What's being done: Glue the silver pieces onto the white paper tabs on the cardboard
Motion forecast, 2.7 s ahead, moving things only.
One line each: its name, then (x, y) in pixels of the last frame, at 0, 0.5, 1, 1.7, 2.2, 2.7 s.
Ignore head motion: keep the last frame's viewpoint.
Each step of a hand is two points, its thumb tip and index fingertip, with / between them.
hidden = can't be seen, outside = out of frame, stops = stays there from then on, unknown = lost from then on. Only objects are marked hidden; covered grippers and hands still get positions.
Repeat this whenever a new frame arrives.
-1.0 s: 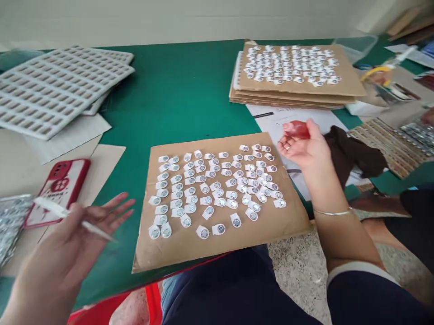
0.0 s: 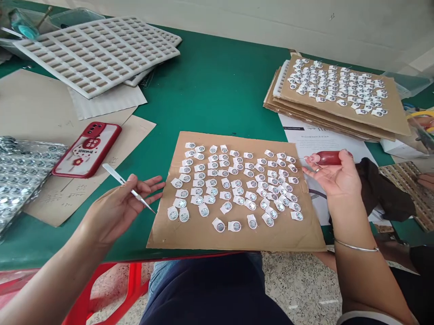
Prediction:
red squeeze glue bottle: (328, 158) (335, 146) (365, 133) (292, 139) (284, 139) (285, 140)
metal tweezers: (129, 189) (158, 180) (144, 187) hidden hidden (184, 143)
cardboard sheet with white tabs: (236, 190) (249, 178) stops
left hand: (141, 175)/(147, 190) (170, 169)/(175, 184) (161, 185)/(167, 189) unknown
right hand: (345, 150)/(323, 152) (353, 138)/(332, 141) (404, 126)/(358, 131) (308, 126)/(288, 134) (300, 128)/(285, 133) (300, 129)/(284, 136)

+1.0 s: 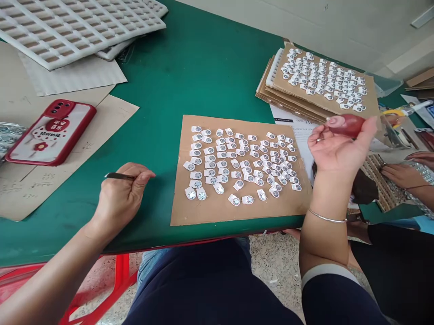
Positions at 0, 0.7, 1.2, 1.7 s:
red squeeze glue bottle: (347, 125) (283, 129) (275, 129) (276, 130)
metal tweezers: (126, 177) hidden hidden (171, 130)
right hand: (380, 118)/(342, 123) (298, 116)/(278, 124) (290, 118)/(276, 123) (290, 119)/(275, 125)

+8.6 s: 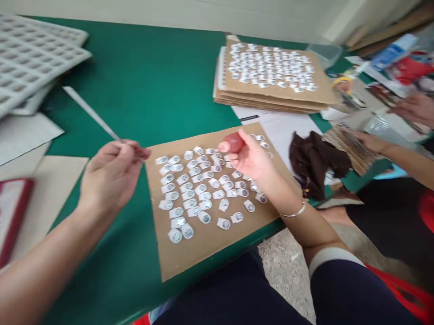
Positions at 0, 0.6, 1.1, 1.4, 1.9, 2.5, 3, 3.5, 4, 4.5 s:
red squeeze glue bottle: (233, 143) (206, 146) (231, 193) (240, 198) (227, 205) (215, 210) stops
metal tweezers: (98, 120) (113, 227) (175, 268) (184, 270) (189, 279) (193, 285) stops
left hand: (134, 148)/(132, 152) (157, 213)/(157, 207) (195, 245)/(203, 240) (199, 245)/(208, 240) (200, 248)/(206, 243) stops
right hand: (236, 128)/(227, 141) (211, 128)/(197, 147) (230, 186)/(221, 184) (239, 194)/(233, 190) (216, 209)/(220, 198) (203, 214)/(208, 204) (202, 212)/(207, 204) (203, 213)/(209, 203) stops

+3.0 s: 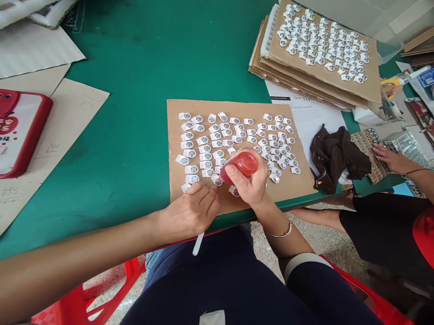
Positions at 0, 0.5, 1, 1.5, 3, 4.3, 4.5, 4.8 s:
red squeeze glue bottle: (240, 166) (241, 166) (241, 166) (243, 166) (248, 169) (252, 187) stops
metal tweezers: (203, 229) (203, 229) (203, 229) (203, 229) (194, 212) (198, 176) stops
left hand: (215, 202)/(216, 199) (215, 201)/(217, 198) (215, 200)/(219, 199) (214, 201)/(218, 199) (211, 198)/(221, 196) (212, 183)/(215, 187) stops
right hand: (227, 166)/(233, 159) (228, 166)/(235, 159) (228, 166)/(235, 160) (228, 165)/(237, 158) (231, 170)/(242, 164) (239, 188)/(249, 177) stops

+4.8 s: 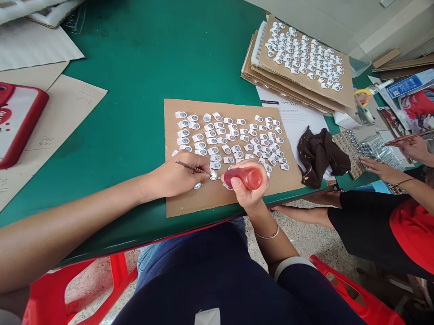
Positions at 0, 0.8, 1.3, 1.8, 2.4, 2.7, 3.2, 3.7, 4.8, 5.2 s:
red squeeze glue bottle: (243, 178) (241, 178) (241, 178) (239, 178) (248, 174) (307, 121) (264, 121) (264, 121) (227, 139) (228, 138)
metal tweezers: (193, 168) (192, 166) (192, 166) (192, 165) (192, 165) (183, 152) (194, 171) (195, 174) (210, 203) (210, 203)
left hand: (206, 176)/(210, 179) (208, 175)/(209, 178) (207, 175)/(208, 179) (206, 176)/(208, 179) (207, 176)/(208, 179) (211, 163)/(211, 163) (213, 167)/(216, 168) (211, 167)/(216, 170) (219, 180)/(216, 182) (217, 180)/(216, 180)
right hand: (231, 180)/(240, 169) (229, 181)/(237, 170) (229, 181)/(236, 170) (226, 182)/(235, 170) (249, 173)/(249, 162) (331, 113)/(299, 106) (270, 106)/(257, 117) (267, 110)/(255, 118) (211, 144)/(221, 138) (213, 143)/(222, 138)

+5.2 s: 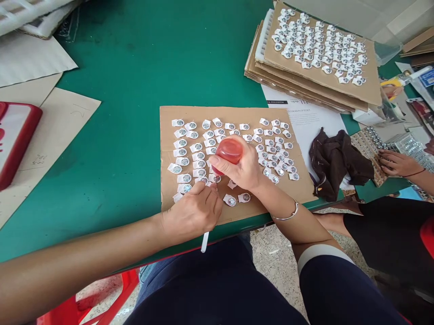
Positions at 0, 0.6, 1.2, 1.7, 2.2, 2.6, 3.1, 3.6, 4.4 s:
red squeeze glue bottle: (227, 153) (228, 152) (230, 151) (229, 152) (270, 152) (260, 191) (253, 190) stops
metal tweezers: (208, 226) (208, 225) (208, 224) (206, 223) (198, 190) (191, 185) stops
left hand: (216, 199)/(216, 197) (217, 199)/(216, 198) (216, 198)/(215, 198) (214, 197)/(212, 202) (210, 184)/(212, 191) (206, 184)/(211, 187) stops
right hand: (210, 160)/(220, 153) (210, 158)/(222, 150) (212, 157)/(223, 149) (211, 160)/(222, 150) (242, 163)/(255, 138) (252, 191)/(259, 179) (243, 190)/(251, 179) (239, 191)/(249, 179) (239, 193)/(248, 182)

